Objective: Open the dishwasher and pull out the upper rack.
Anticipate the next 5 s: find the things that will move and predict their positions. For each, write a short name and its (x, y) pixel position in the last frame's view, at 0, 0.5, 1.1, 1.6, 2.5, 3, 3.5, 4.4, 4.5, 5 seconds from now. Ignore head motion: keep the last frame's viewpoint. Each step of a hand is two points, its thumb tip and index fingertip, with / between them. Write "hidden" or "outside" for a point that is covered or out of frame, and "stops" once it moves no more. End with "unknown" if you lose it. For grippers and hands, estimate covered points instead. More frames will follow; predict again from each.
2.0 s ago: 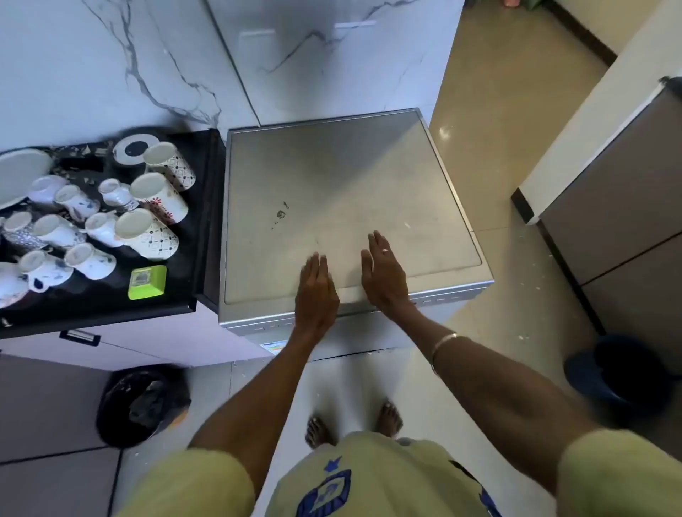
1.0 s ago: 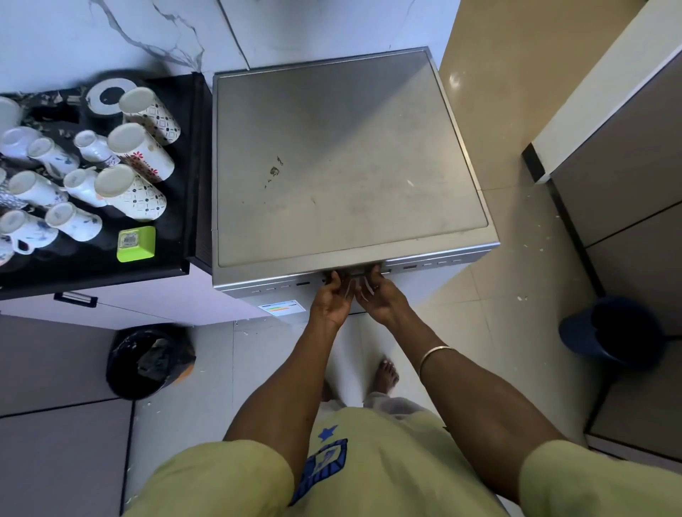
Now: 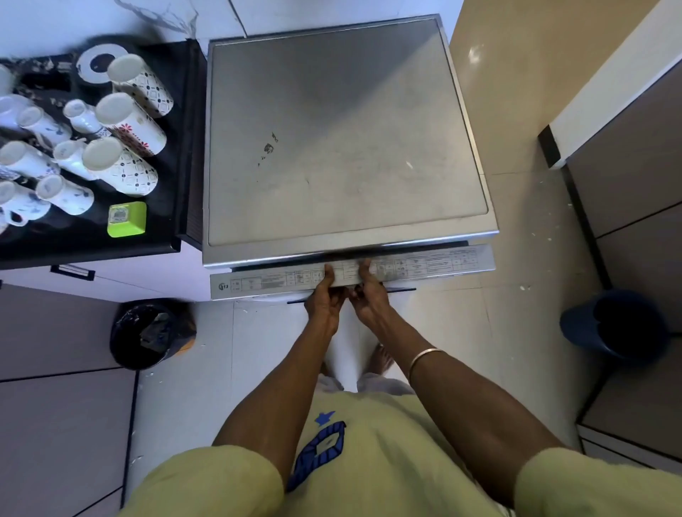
stainless steel dishwasher door: (352, 275) (352, 284) (356, 309) (362, 360) (363, 375) (359, 359) (359, 367) stops
left hand: (335, 268)/(333, 276) (334, 285)/(301, 314) (334, 330)/(317, 299) (337, 409)/(330, 379) (345, 479)/(347, 453) (347, 462)/(348, 441) (351, 466)/(347, 445) (336, 414)/(332, 390) (338, 389)/(330, 367) (316, 295)/(313, 272)
right hand: (358, 259)/(350, 270) (356, 286)/(406, 306) (374, 328)/(386, 293) (402, 406)/(394, 373) (397, 473)/(391, 447) (391, 460)/(386, 438) (393, 456)/(394, 431) (382, 409)/(389, 381) (383, 384)/(388, 356) (380, 285)/(371, 257)

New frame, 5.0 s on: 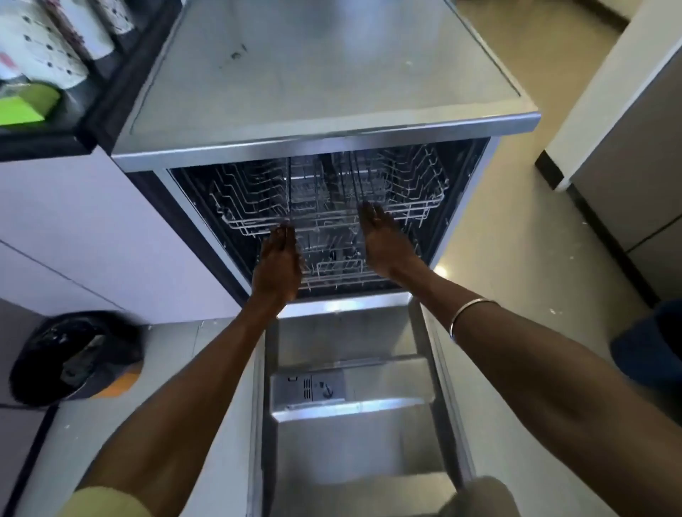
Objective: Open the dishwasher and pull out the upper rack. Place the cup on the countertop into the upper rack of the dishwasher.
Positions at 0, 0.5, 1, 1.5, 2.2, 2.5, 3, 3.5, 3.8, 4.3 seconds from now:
upper wire dishwasher rack: (328, 190) (328, 189) (333, 225) (338, 262) (346, 352) (349, 349) (345, 325) stops
left hand: (289, 258)/(286, 224) (281, 237)/(296, 220) (286, 286)/(291, 266) (284, 348)/(297, 340) outside/(295, 492) outside/(295, 508) outside outside outside outside
right hand: (378, 245)/(364, 201) (379, 228)/(360, 202) (392, 272)/(365, 254) (408, 337)/(382, 318) (438, 499)/(403, 470) (439, 509)/(401, 470) outside/(409, 475) outside/(360, 502) outside/(333, 480) (140, 398)/(203, 339)

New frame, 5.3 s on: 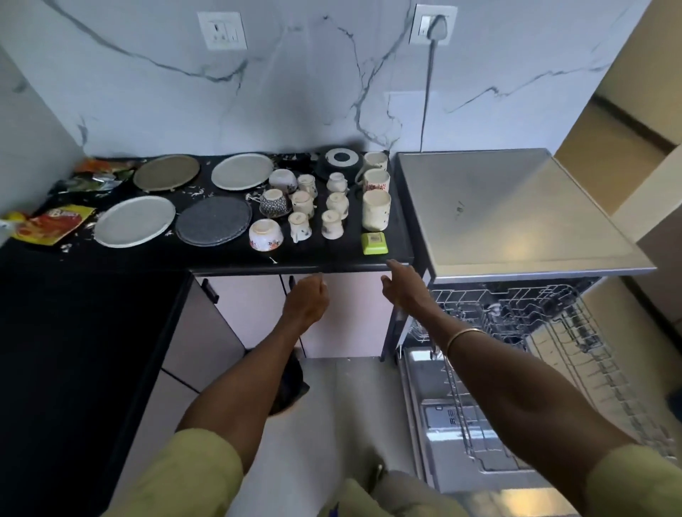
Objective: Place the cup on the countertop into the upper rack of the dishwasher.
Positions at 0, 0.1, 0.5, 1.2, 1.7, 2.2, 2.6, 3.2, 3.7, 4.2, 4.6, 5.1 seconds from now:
cream mug with black lattice pattern: (376, 210) (376, 210) (376, 210) (379, 211) (396, 226) (442, 262) (489, 310) (479, 319) (471, 318) (457, 316) stops
small green square cup: (374, 243) (374, 243) (374, 243) (376, 246) (400, 258) (455, 307) (516, 353) (533, 342) (514, 324) (479, 313) (469, 312) (468, 314)
left hand: (320, 281)/(322, 278) (323, 267)/(326, 267) (359, 209)/(350, 200) (389, 214)/(375, 191) (404, 232)/(394, 206) (451, 273)/(442, 241) (511, 327)/(490, 284) (500, 334)/(478, 296) (492, 331)/(470, 300) (467, 327)/(455, 299) (458, 329)/(450, 300) (451, 327)/(453, 294)
right hand: (385, 278)/(388, 267) (388, 268)/(384, 259) (375, 237)/(388, 231) (365, 255)/(386, 234) (384, 266)/(412, 254) (437, 316)/(467, 296) (498, 367)/(526, 330) (520, 355)/(538, 328) (508, 340)/(512, 313) (477, 324)/(478, 304) (468, 330)/(464, 308) (472, 329)/(470, 304)

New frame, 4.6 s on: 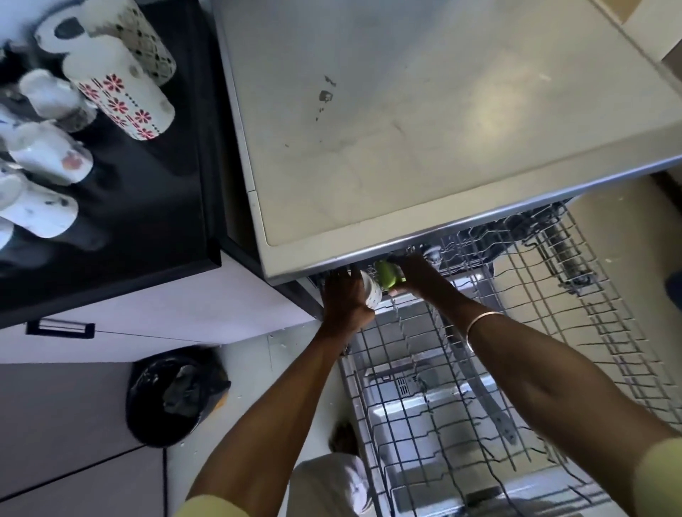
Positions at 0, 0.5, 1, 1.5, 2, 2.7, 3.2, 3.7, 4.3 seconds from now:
mug with red flowers: (119, 88) (119, 88) (119, 88) (119, 88) (119, 88) (119, 88) (117, 89) (124, 93) (217, 129)
small white floral teacup: (50, 152) (50, 152) (50, 152) (50, 152) (50, 152) (50, 152) (55, 140) (71, 135) (124, 161)
left hand: (367, 316)/(352, 267) (357, 314)/(354, 257) (368, 328)/(352, 283) (325, 356)/(317, 317) (197, 349)/(205, 317) outside (28, 135)/(6, 125) (41, 138)/(31, 127) (66, 185)/(81, 136)
right hand: (392, 300)/(386, 263) (399, 297)/(395, 255) (418, 297)/(417, 269) (444, 338)/(432, 313) (305, 314)/(302, 271) (99, 149)/(110, 116) (50, 87)/(87, 23) (55, 90)/(85, 27) (133, 140)/(196, 60)

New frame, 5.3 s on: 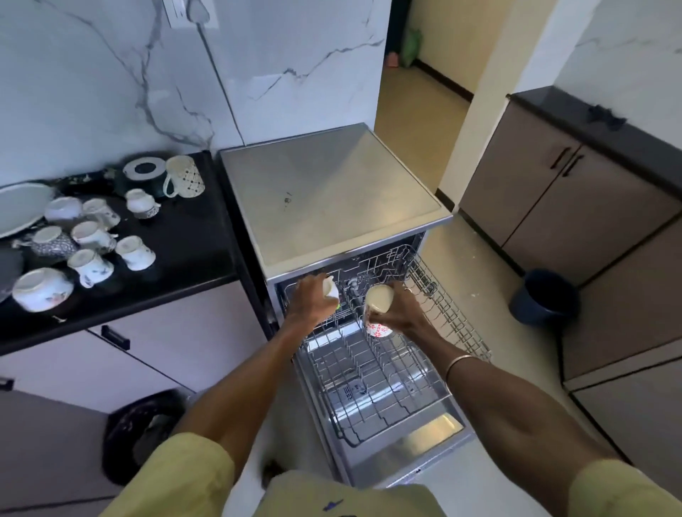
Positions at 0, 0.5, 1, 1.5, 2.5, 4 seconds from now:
mug with red flowers: (378, 310) (335, 328) (320, 332) stops
small white floral teacup: (329, 289) (304, 302) (318, 302) (341, 299) (352, 306) (343, 315)
left hand: (336, 303)/(329, 278) (314, 310)/(303, 298) (329, 307)/(317, 297) (350, 305)/(342, 292) (364, 304)/(347, 299) (330, 312)/(332, 314)
right hand: (367, 320)/(388, 289) (327, 339)/(340, 313) (316, 343)/(322, 322) (335, 338)/(340, 320) (372, 325)/(364, 312) (353, 300)/(350, 299)

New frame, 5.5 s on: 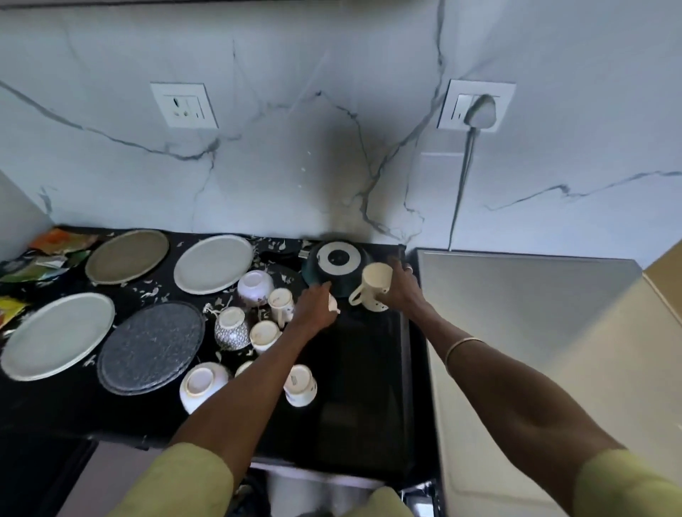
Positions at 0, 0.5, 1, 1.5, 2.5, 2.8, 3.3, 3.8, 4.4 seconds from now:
cream mug with black lattice pattern: (376, 287) (377, 291) (413, 339) outside outside outside outside outside outside
small white teacup with patterned rim: (330, 306) (334, 310) (357, 348) outside outside outside outside outside outside
left hand: (335, 314)/(326, 284) (339, 319)/(333, 302) (360, 367)/(350, 341) outside outside outside outside outside outside
right hand: (376, 298)/(390, 260) (368, 303)/(384, 270) (396, 361)/(424, 319) outside outside outside outside outside outside

